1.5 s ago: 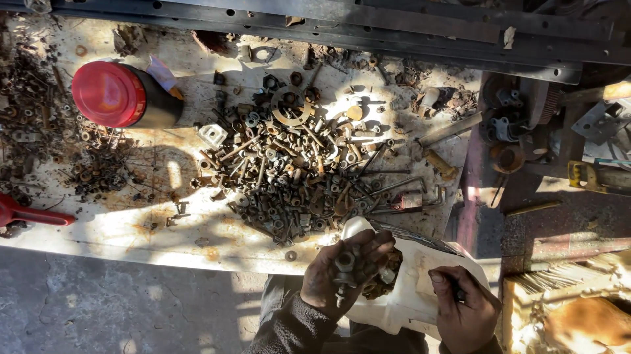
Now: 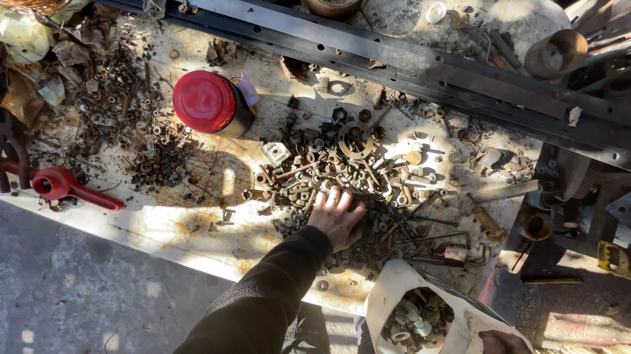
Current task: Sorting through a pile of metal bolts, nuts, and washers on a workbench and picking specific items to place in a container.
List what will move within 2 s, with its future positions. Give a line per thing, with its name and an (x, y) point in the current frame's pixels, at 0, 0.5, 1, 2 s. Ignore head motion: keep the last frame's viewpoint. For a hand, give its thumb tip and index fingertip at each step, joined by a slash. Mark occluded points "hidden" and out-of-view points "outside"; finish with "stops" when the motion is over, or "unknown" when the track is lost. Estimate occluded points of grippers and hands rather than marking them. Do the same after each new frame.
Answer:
handful of rusty bolts and washers: hidden (339, 194) (320, 209) (384, 280)
left hand: (362, 234)/(360, 206) (352, 214)/(350, 198) (306, 190)/(324, 183) (354, 251)/(392, 236)

